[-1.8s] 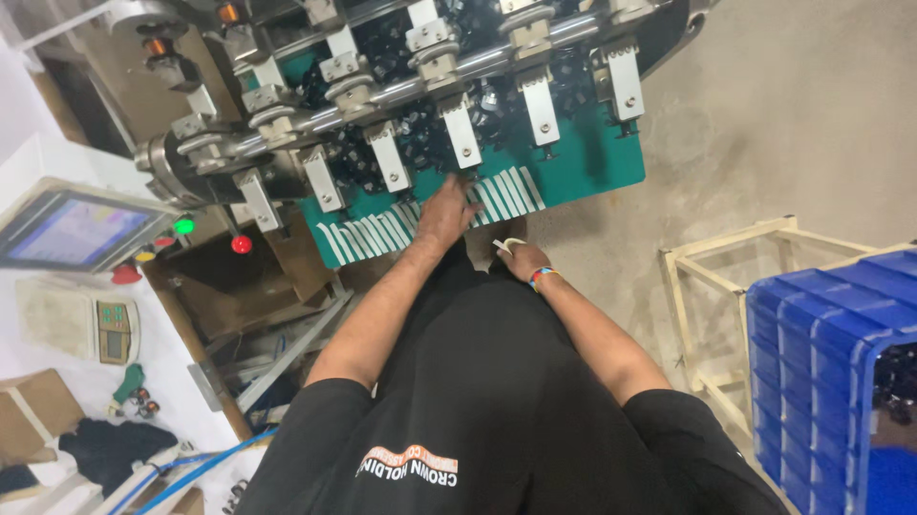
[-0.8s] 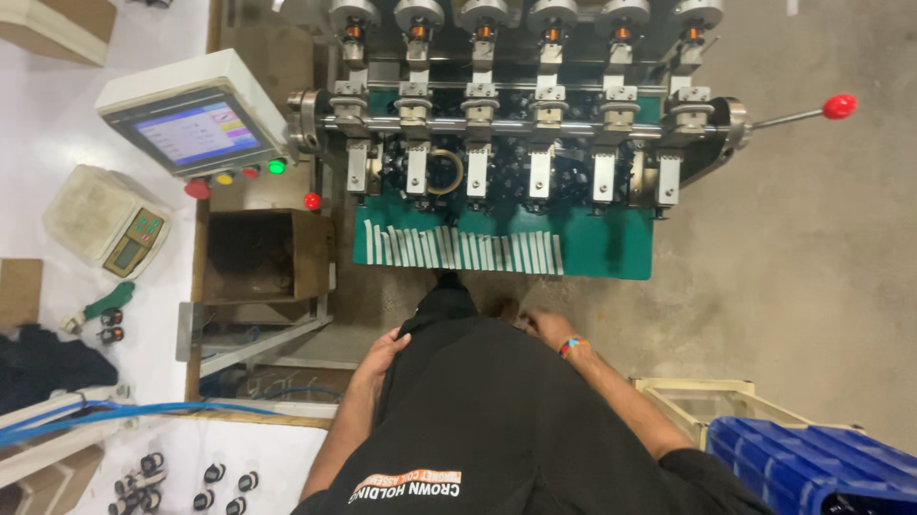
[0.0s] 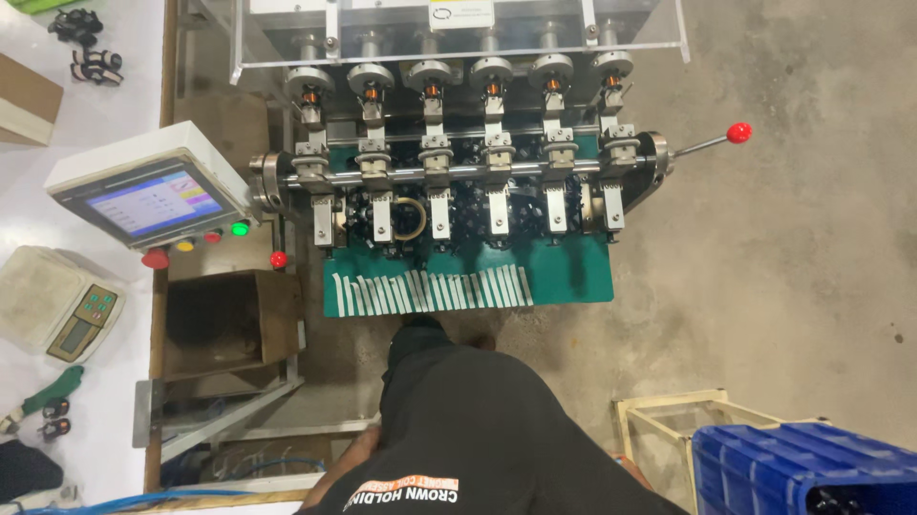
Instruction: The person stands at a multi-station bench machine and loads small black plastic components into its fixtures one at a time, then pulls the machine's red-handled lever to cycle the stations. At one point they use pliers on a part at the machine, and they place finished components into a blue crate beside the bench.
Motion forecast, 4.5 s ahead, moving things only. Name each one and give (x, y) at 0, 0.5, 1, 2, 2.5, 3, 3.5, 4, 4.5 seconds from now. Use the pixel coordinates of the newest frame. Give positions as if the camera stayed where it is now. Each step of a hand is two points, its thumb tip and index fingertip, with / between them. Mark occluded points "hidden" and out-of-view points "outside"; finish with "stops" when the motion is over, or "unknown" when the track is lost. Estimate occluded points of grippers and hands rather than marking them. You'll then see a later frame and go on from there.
left hand: (403, 421)/(407, 427) (360, 346)/(364, 357) (362, 368)/(365, 371) (273, 204)/(300, 226) (274, 216)/(293, 237) (275, 211)/(291, 231) (220, 219)/(259, 211) (299, 268)/(341, 275) (397, 336)/(398, 343)
right hand: (578, 429)/(586, 428) (504, 306)/(506, 315) (527, 359)/(530, 366) (676, 115)/(698, 116) unknown

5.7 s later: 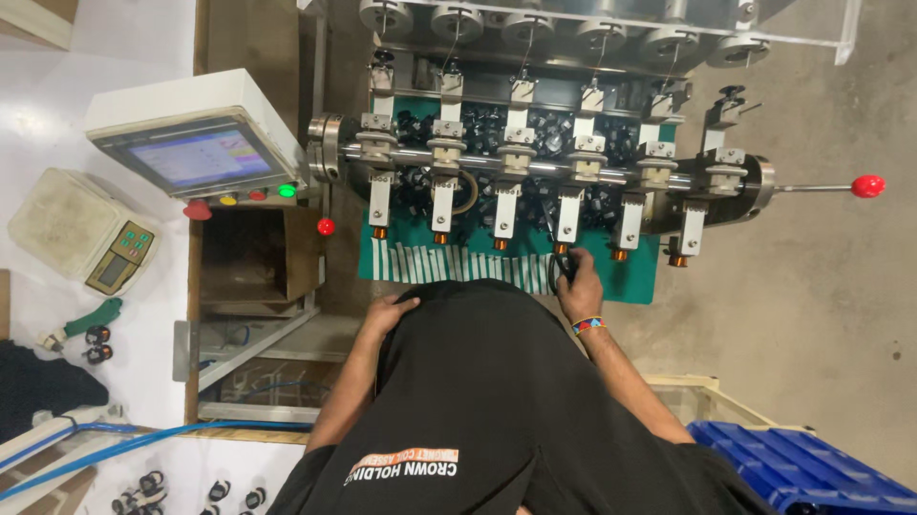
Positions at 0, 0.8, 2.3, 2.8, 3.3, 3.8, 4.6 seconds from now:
black-handled scissors: (560, 257) (528, 298) (483, 276) (483, 282) (484, 282) (487, 283) (620, 296)
left hand: (425, 293)/(419, 291) (484, 249)/(487, 237) (365, 348)/(365, 354) (364, 353)/(362, 361) (363, 362)/(359, 370) (361, 368)/(356, 378) (429, 295)/(424, 298)
right hand: (561, 270)/(575, 243) (515, 307)/(538, 292) (483, 293)/(491, 276) (485, 298)/(493, 282) (486, 300)/(493, 282) (490, 300)/(498, 284) (628, 317)/(624, 288)

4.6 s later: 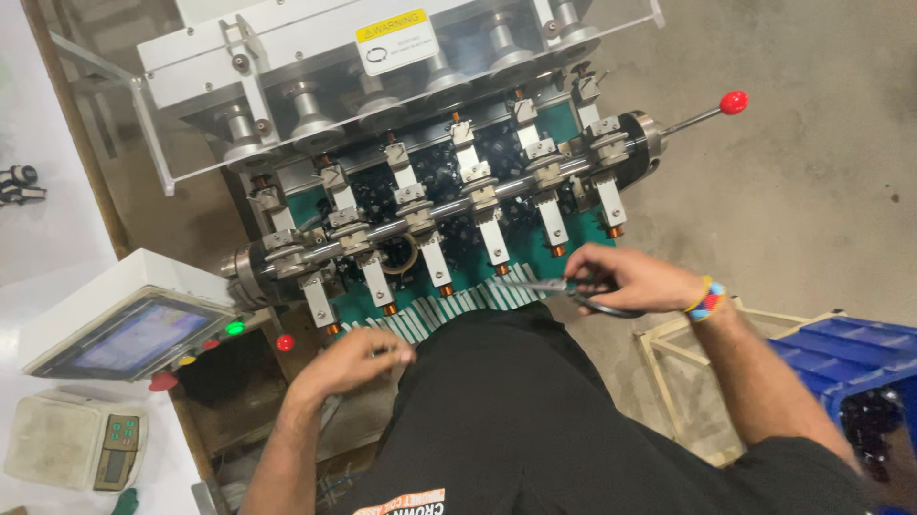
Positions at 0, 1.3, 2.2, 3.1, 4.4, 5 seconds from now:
black-handled scissors: (570, 289) (651, 122) (600, 147) (573, 147) (460, 192) (407, 209)
left hand: (403, 361)/(403, 365) (560, 108)/(538, 125) (519, 134)/(505, 144) (488, 122)/(475, 136) (409, 173)/(400, 183) (332, 187)/(323, 197)
right hand: (585, 306)/(571, 280) (664, 129)/(646, 103) (624, 149)/(607, 122) (594, 157)/(579, 129) (484, 197)/(468, 171) (433, 221)/(420, 186)

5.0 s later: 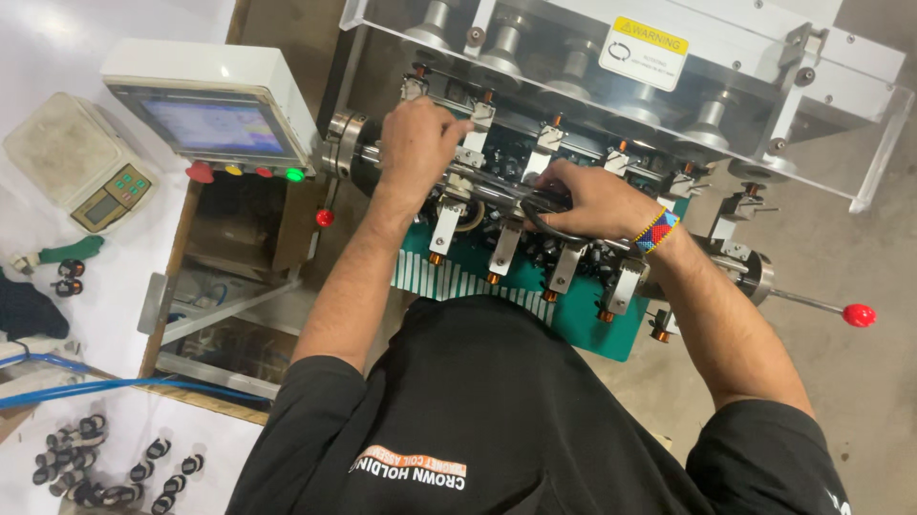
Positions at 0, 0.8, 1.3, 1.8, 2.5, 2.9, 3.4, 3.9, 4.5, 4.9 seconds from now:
black-handled scissors: (521, 196) (479, 177) (478, 185) (550, 350) hidden hidden hidden hidden hidden hidden
left hand: (473, 126)/(456, 128) (417, 96)/(404, 100) (438, 121)/(429, 126) (445, 133)/(437, 138) (543, 153)/(540, 136) (627, 190)/(609, 170) (628, 168)/(630, 169) (664, 182)/(662, 180) (608, 160)/(606, 156) (663, 288)/(695, 276)
right hand: (538, 223)/(545, 184) (498, 206)/(507, 168) (492, 202)/(498, 177) (545, 345)/(552, 335) (592, 284)/(599, 273) (584, 384)/(583, 372) (597, 404)/(597, 396) (603, 395)/(600, 391) (590, 395)/(588, 394) (600, 400)/(598, 397)

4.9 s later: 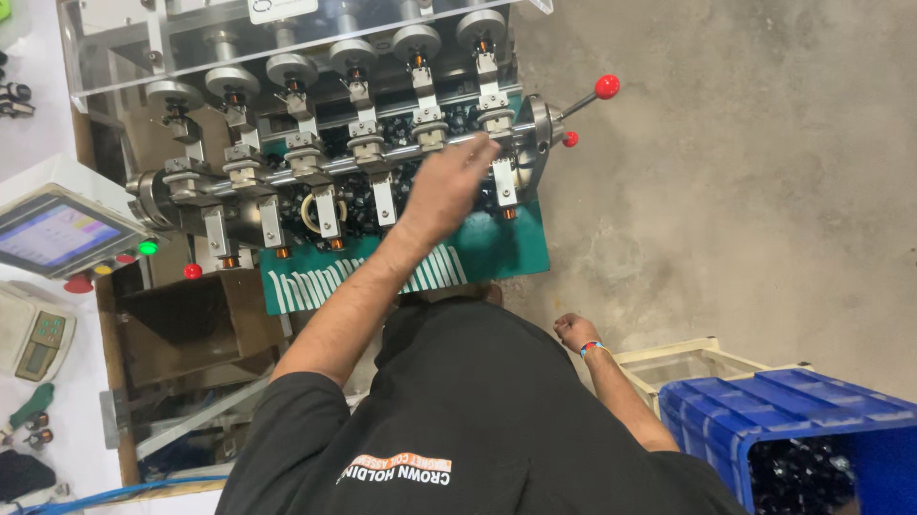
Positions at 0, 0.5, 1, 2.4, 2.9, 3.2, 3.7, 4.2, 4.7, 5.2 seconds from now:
copper coil on black bobbin: (509, 213) (509, 213) (513, 218) (377, 295) (396, 278) (386, 270) (344, 285) (331, 307) (338, 302) (436, 297)
white tape strip: hidden hidden (461, 263) (461, 263) (415, 311) (414, 303) (373, 296) (359, 306) (368, 301) hidden
left hand: (469, 172)/(480, 145) (468, 239)/(464, 245) (489, 257)/(490, 250) (389, 305)/(382, 282) (406, 294)/(391, 259) (400, 294)/(393, 260) (362, 297)/(357, 273) (338, 306)/(361, 299) (360, 315)/(345, 260) (434, 291)/(420, 267)
right hand: (544, 316)/(545, 315) (524, 261)/(523, 249) (514, 206)/(502, 226) (448, 249)/(447, 232) (414, 293)/(409, 282) (404, 277)/(398, 263) (373, 318)/(377, 317) (360, 305)/(360, 299) (370, 293)/(373, 287) (443, 284)/(444, 281)

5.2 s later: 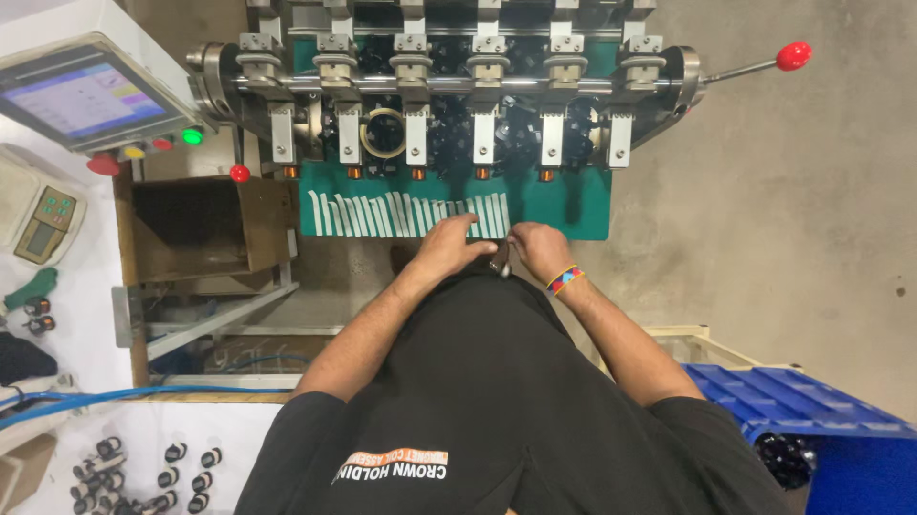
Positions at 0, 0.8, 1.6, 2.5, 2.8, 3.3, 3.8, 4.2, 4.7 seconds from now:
copper coil on black bobbin: (547, 175) (547, 175) (513, 223) (437, 217) (438, 231) (467, 225) (466, 219) (424, 217) (405, 231)
white tape strip: (504, 213) (504, 213) (504, 213) (504, 213) (504, 213) (477, 257) (479, 237) (443, 230) (423, 232)
left hand: (492, 240)/(479, 213) (516, 177)/(516, 172) (497, 237)/(499, 212) (445, 227)/(443, 206) (439, 244)/(434, 222) (468, 243)/(457, 215) (467, 234)/(469, 206) (424, 228)/(429, 209) (411, 236)/(432, 227)
right hand: (506, 236)/(506, 232) (561, 238)/(561, 236) (521, 208)/(513, 236) (492, 237)/(500, 231) (504, 209)/(512, 190) (490, 243)/(488, 234) (487, 248)/(490, 240) (457, 241)/(461, 237) (434, 227)/(438, 218)

